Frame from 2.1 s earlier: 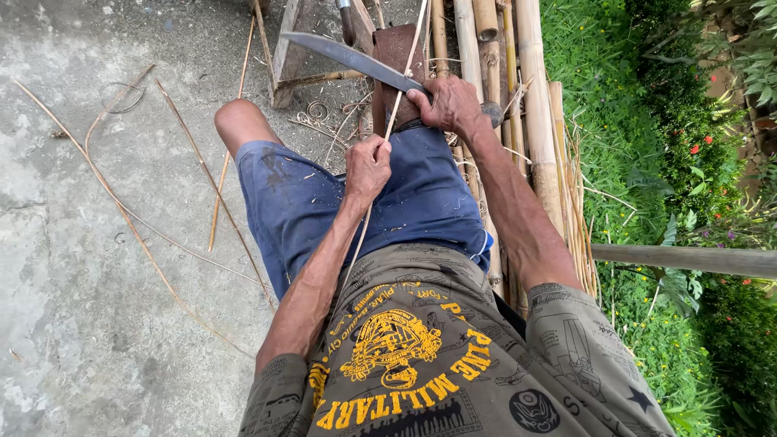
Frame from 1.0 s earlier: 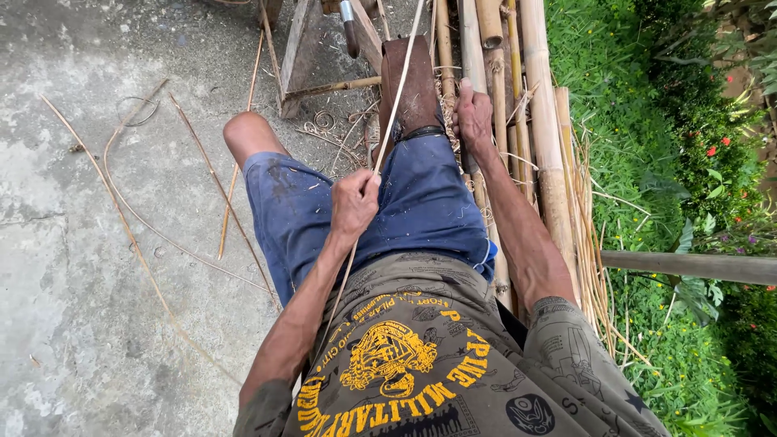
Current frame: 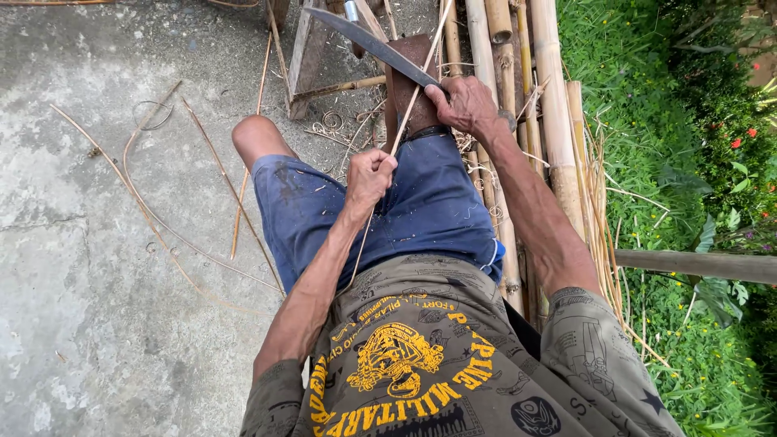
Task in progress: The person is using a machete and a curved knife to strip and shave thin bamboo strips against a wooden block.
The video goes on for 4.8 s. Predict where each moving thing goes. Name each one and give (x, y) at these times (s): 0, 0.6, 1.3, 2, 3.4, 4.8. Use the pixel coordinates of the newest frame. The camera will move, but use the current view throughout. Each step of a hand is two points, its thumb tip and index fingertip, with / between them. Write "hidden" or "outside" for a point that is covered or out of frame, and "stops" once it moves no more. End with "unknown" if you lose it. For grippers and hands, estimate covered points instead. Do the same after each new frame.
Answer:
machete with dark handle: (401, 63) (393, 75) (392, 75) (395, 70) (417, 56) (588, 5)
long tan bamboo strip: (368, 226) (373, 216) (361, 254) (352, 285) (323, 224) (298, 311)
left hand: (394, 159)/(396, 168) (407, 110)/(406, 118) (397, 153)/(398, 156) (378, 201)/(381, 206) (411, 121)/(414, 132) (328, 276)/(335, 277)
right hand: (427, 88)/(440, 97) (421, 95)/(443, 102) (419, 96)/(440, 103) (421, 92)/(436, 100) (436, 79)/(452, 96) outside

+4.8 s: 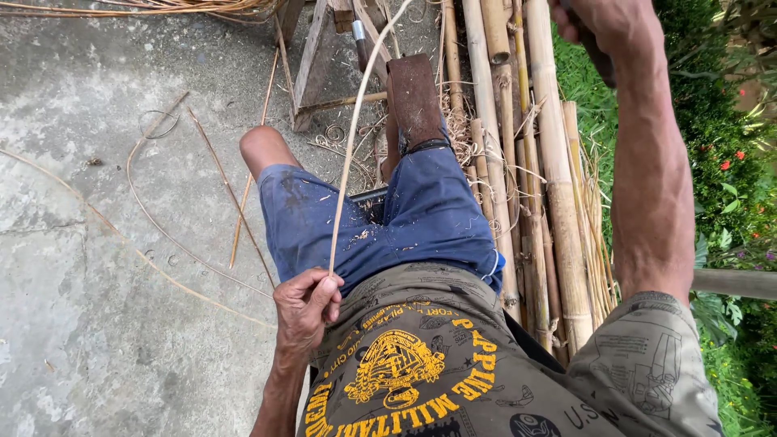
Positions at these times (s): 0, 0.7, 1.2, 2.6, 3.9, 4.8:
machete with dark handle: (583, 30) hidden hidden (410, 42) (418, 43) (406, 59)
long tan bamboo strip: (303, 316) (299, 319) (317, 228) (362, 188) (386, 187) (391, 180)
left hand: (334, 281)/(340, 283) (329, 284)/(335, 285) (377, 153)/(382, 159) (393, 157)/(396, 165) (417, 102)/(414, 104) (418, 88)/(419, 100)

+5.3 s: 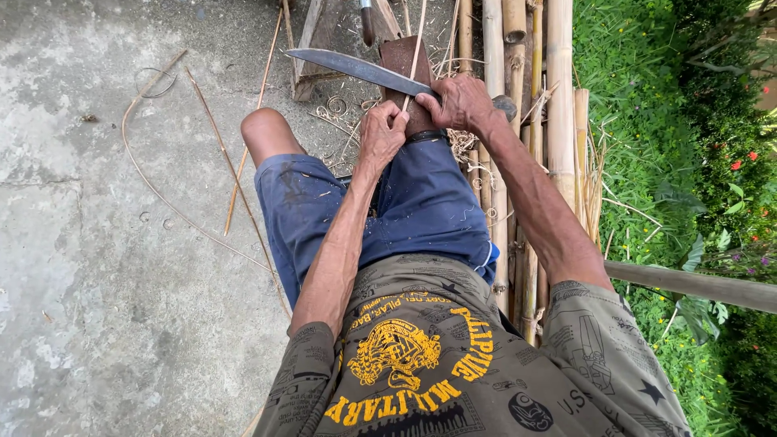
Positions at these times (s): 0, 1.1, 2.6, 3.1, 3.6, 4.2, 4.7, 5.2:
machete with dark handle: (395, 81) (395, 81) (465, 51) (512, 55) (479, 26) (469, 31) (482, 17) (452, 9)
long tan bamboo strip: (371, 200) (375, 193) (357, 183) (443, 207) (362, 258) (290, 246) (291, 240) (291, 240)
pale thin bamboo strip: hidden hidden hidden (439, 1) (439, 1) outside outside outside
left hand: (406, 113)/(399, 120) (404, 120)/(399, 129) (363, 181)/(361, 193) (457, 186)/(458, 185) (489, 226)/(496, 220) (487, 199)/(495, 189) (413, 160)/(413, 152) (396, 147)/(395, 141)
right hand: (419, 99)/(441, 103) (419, 98)/(439, 104) (480, 80)/(485, 94) (492, 56)/(492, 61) (450, 42)/(454, 51) (449, 51)/(460, 50) (458, 36)/(465, 39) (434, 35)/(429, 43)

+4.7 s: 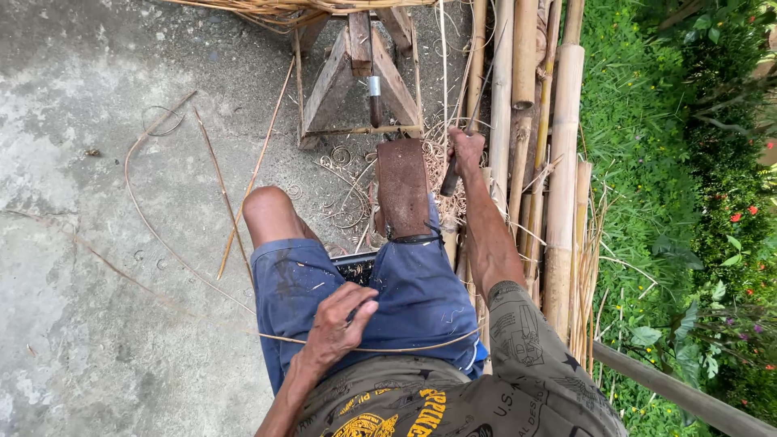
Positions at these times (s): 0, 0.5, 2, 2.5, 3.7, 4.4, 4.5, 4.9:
machete with dark handle: (476, 112) (446, 101) (426, 176) (426, 233) (436, 236) (374, 427) (399, 420) (438, 220)
long tan bamboo strip: (259, 335) (259, 335) (259, 335) (259, 335) (259, 335) (244, 368) (241, 379) (238, 416)
pale thin bamboo strip: (444, 61) (439, 49) (353, 328) (418, 283) (351, 271) (357, 267) (363, 265) (384, 263)
left hand: (376, 307)/(377, 295) (362, 284)/(363, 275) outside/(307, 424) (415, 347)/(409, 334) (350, 303)/(355, 309) (352, 304)/(360, 305) (358, 299)/(365, 299) (403, 263)/(404, 261)
right hand: (450, 128)/(458, 129) (426, 124)/(420, 131) (427, 219)/(442, 225) (418, 271)/(422, 282) (444, 284)/(462, 284) outside outside (463, 262)/(475, 268)

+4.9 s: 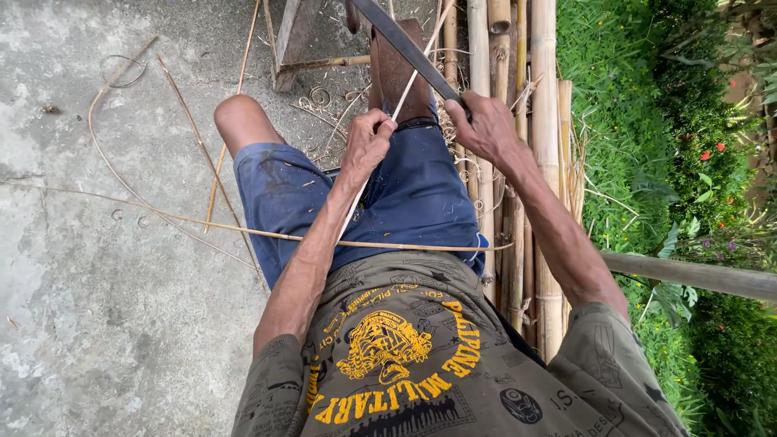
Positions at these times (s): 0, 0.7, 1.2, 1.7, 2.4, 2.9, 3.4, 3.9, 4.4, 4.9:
machete with dark handle: (422, 66) (388, 60) (382, 61) (380, 57) (443, 57) (386, 69) (388, 57) (385, 62) (427, 39) (438, 39)
pale thin bamboo strip: (373, 164) (367, 194) (360, 216) (345, 249) (344, 246) (365, 189) (356, 222) (348, 253) (319, 281) (317, 281)
left hand: (392, 124)/(393, 127) (388, 117)/(391, 126) (382, 133)/(386, 145) (364, 171)/(368, 183) (367, 160)/(368, 166) (393, 102)/(389, 114) (386, 134)/(385, 144) (374, 176)/(370, 187) (344, 197)/(346, 209) (341, 200)/(344, 212)
right hand: (450, 104)/(462, 118) (409, 79)/(430, 89) (406, 80)/(427, 92) (409, 78)/(423, 89) (447, 63)/(442, 92) (414, 87)/(432, 89) (414, 83)/(430, 91) (414, 80)/(428, 92) (442, 72)/(448, 100) (452, 68)/(448, 99)

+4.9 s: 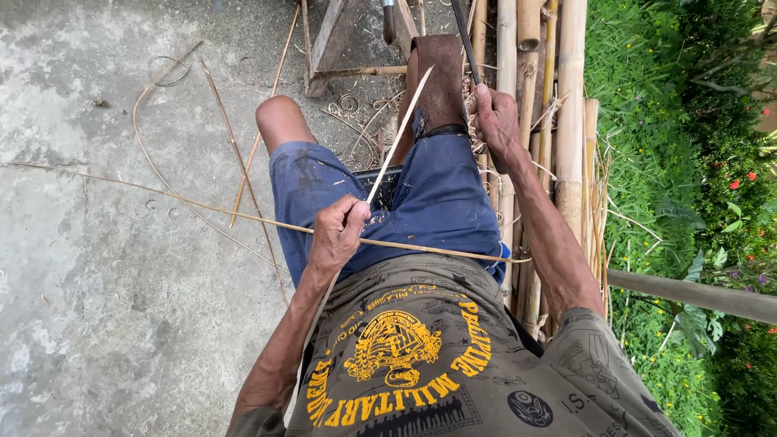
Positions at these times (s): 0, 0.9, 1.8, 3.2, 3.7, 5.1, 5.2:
machete with dark handle: (469, 55) (441, 54) (447, 58) (429, 72) (425, 67) (412, 75) (412, 73)
long tan bamboo strip: (267, 221) (267, 221) (270, 195) (371, 207) (363, 229) (389, 209) (389, 211)
pale thin bamboo strip: (333, 282) (267, 386) (268, 82) stops
left hand: (363, 204)/(365, 216) (260, 343)/(261, 348) (352, 234)/(354, 205) (400, 158)/(408, 163) (390, 173)/(393, 184) (412, 128)/(409, 139) (410, 132)/(408, 142)
right hand: (480, 83)/(474, 113) (461, 89)/(464, 119) (462, 95)/(459, 120) (448, 97)/(467, 107) (447, 94)/(460, 108) (435, 96)/(455, 102) (435, 95)/(454, 101)

